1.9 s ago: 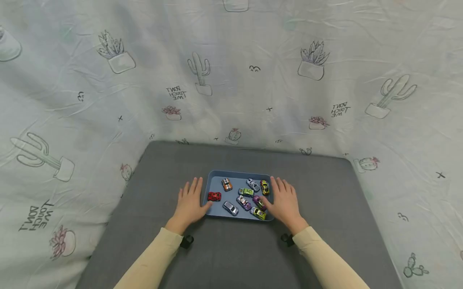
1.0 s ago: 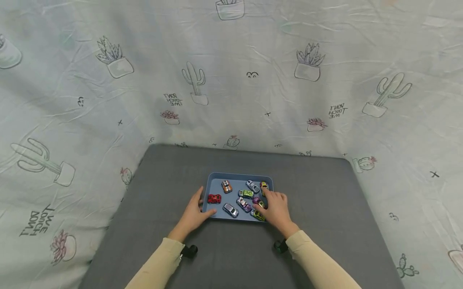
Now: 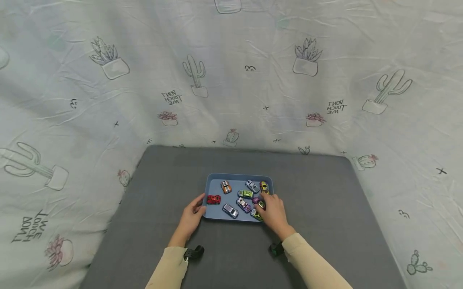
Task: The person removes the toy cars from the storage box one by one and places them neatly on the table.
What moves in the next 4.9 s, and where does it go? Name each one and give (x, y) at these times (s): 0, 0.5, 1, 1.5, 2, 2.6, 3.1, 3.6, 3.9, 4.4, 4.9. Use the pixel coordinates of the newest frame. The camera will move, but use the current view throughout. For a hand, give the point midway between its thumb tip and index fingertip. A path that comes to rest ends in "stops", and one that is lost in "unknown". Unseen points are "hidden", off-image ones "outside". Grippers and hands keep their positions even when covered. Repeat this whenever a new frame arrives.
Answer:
purple and green toy car: (259, 204) (258, 204) (258, 204) (260, 199) (277, 187) (289, 185) (292, 182) (291, 182) (290, 183) stops
right hand: (255, 201) (255, 202) (256, 202) (257, 197) (273, 185) (288, 185) (290, 183) (289, 183) (289, 184) (285, 184) (271, 190)

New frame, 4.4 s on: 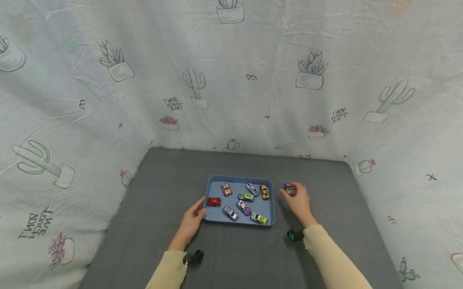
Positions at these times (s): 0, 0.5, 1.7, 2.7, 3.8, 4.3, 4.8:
lime and white toy car: (259, 218) (259, 218) (259, 218) (257, 217) (260, 207) (275, 193) (289, 191)
right hand: (285, 188) (271, 194) (255, 212) (253, 218) (256, 209) (272, 194) (289, 188)

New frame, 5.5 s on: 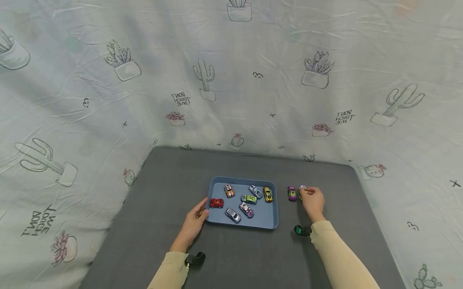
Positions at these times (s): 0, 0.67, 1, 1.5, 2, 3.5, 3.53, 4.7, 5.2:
right hand: (303, 190) (303, 195) (302, 196) (301, 194) (300, 192) (261, 190) (260, 190) (254, 195) (254, 196)

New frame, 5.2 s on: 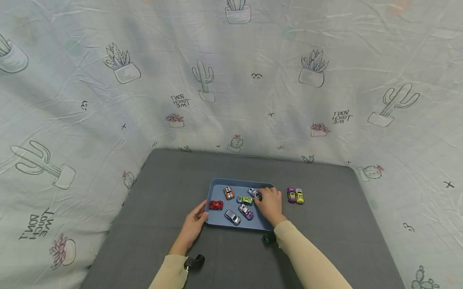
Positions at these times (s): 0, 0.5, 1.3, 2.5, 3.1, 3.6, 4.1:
white and blue toy car: (254, 193) (257, 190) (288, 195) (318, 198) (316, 199) (312, 199) (312, 199)
left hand: (205, 208) (204, 208) (207, 220) stops
right hand: (254, 196) (256, 194) (287, 198) (319, 201) (317, 203) stops

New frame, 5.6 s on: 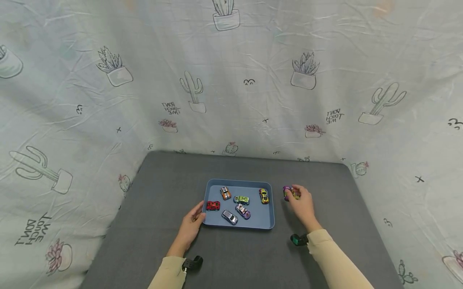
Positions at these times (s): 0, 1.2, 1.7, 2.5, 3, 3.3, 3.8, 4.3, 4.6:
yellow and black toy car: (264, 196) (264, 196) (264, 195) (263, 196) (262, 197) (261, 198) (265, 194) (282, 191) (292, 191)
right hand: (288, 189) (262, 192) (260, 195) (259, 197) (259, 199) (259, 199) (263, 196) (280, 193) (291, 193)

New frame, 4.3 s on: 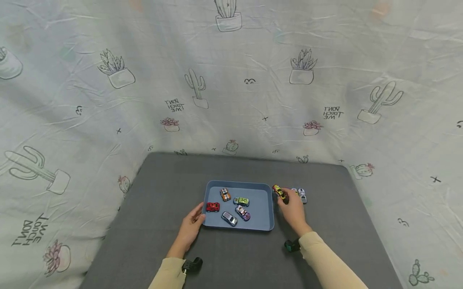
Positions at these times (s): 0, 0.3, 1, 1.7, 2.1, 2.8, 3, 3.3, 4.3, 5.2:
yellow and black toy car: (281, 193) (291, 192) (306, 192) (315, 196) (311, 196) (309, 195) (309, 195) (309, 195) hidden (309, 195)
right hand: (279, 195) (289, 195) (308, 195) (316, 199) (315, 199) (313, 198) (313, 198) (313, 198) (296, 191) (268, 190)

